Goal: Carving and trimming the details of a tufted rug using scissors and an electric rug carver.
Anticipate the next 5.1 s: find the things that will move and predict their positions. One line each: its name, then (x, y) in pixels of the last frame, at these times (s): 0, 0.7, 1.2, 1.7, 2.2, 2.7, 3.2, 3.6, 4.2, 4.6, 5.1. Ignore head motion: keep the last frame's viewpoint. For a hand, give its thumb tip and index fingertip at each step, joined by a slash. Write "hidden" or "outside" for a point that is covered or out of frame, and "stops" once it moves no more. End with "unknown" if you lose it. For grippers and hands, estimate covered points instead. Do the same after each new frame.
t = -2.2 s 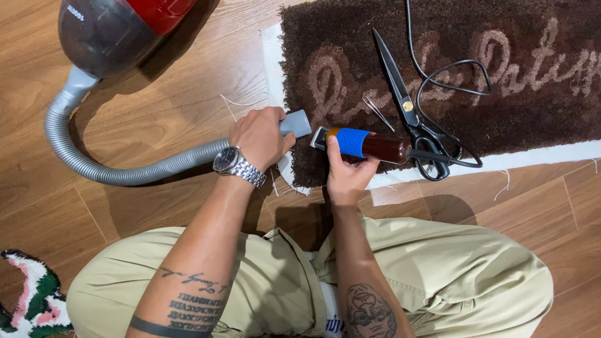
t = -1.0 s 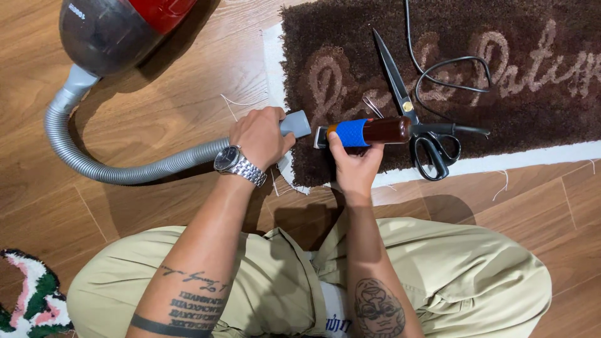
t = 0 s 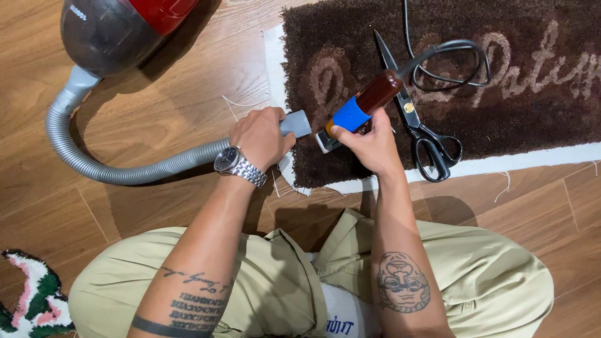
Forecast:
electric rug carver with blue tape: (359, 109) (402, 107) (407, 105) (413, 87) (403, 105) (398, 111) (389, 110) (393, 110) (387, 110) (377, 102) (375, 98)
red vacuum cleaner's grey hose with nozzle: (137, 177) (147, 179) (157, 182) (161, 184) (153, 183) (150, 180) stops
left hand: (288, 137)/(279, 122) (298, 140)/(285, 134) (308, 132)/(291, 127) (313, 137)/(296, 126) (303, 138)/(291, 125) (304, 138)/(293, 123) stops
right hand: (331, 131)/(347, 112) (380, 116)/(399, 110) (383, 104)/(402, 99) (395, 86)/(410, 82) (381, 110)/(400, 98) (372, 119)/(389, 107) (367, 121)/(376, 111) (368, 121)/(378, 108) (363, 123)/(375, 109) (354, 123)/(365, 103) (354, 120)/(362, 93)

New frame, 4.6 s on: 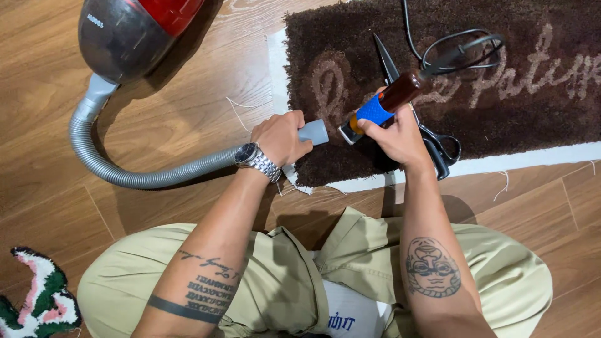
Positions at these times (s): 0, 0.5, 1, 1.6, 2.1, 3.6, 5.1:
electric rug carver with blue tape: (380, 107) (379, 103) (382, 103) (380, 116) (384, 130) (380, 147) (373, 136)
left hand: (307, 145)/(299, 131) (308, 143)/(301, 130) (311, 148)/(303, 137) (310, 152)/(301, 139) (304, 152)/(295, 139) (299, 149)/(293, 135) (296, 148)/(291, 135)
right hand: (358, 127)/(369, 108) (358, 124)/(366, 98) (360, 124)/(370, 102) (356, 128)/(365, 118) (360, 138)/(376, 126) (353, 144)/(373, 140) (340, 140)/(361, 132)

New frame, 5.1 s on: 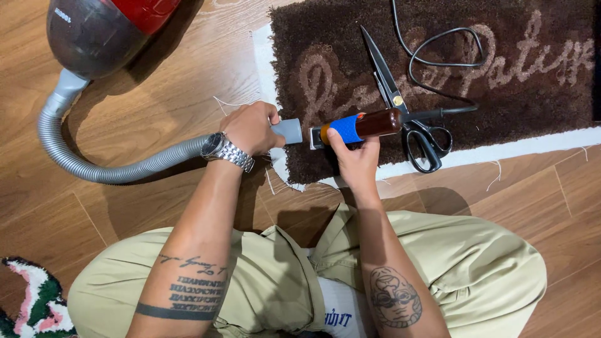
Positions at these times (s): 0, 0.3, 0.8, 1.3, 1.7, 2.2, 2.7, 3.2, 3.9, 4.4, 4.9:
electric rug carver with blue tape: (356, 128) (357, 127) (377, 123) (390, 119) (402, 115) (397, 120) (382, 132) (371, 138) (367, 138) (365, 138) (362, 134)
red vacuum cleaner's grey hose with nozzle: (128, 174) (128, 174) (131, 169) (146, 182) (154, 186) (150, 183) (143, 183) stops
left hand: (279, 143)/(274, 130) (279, 143)/(274, 130) (287, 142)/(280, 129) (302, 147)/(294, 133) (312, 141)/(301, 129) (306, 132)/(297, 119) (298, 133)/(286, 121) (299, 134)/(289, 122) stops
right hand: (323, 133)/(344, 124) (328, 133)/(348, 123) (356, 123)/(376, 116) (375, 113)/(392, 114) (394, 106)/(400, 110) (374, 113)/(403, 109) (356, 123)/(386, 120) (340, 125)/(367, 126) (338, 125)/(362, 129) (335, 125)/(360, 129) (331, 118)/(356, 124)

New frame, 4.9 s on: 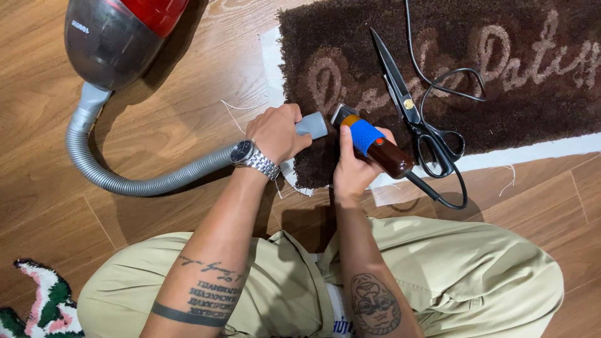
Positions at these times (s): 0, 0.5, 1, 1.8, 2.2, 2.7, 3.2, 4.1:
electric rug carver with blue tape: (370, 140) (368, 143) (364, 140) (394, 148) (387, 138) (383, 124) (379, 126) (386, 142)
right hand: (338, 124)/(364, 129) (337, 128)/(361, 135) (334, 124)/(356, 132) (368, 133)/(395, 138) (359, 129)/(387, 126) (353, 125)/(377, 119) (349, 127)/(374, 121) (360, 141)/(387, 129)

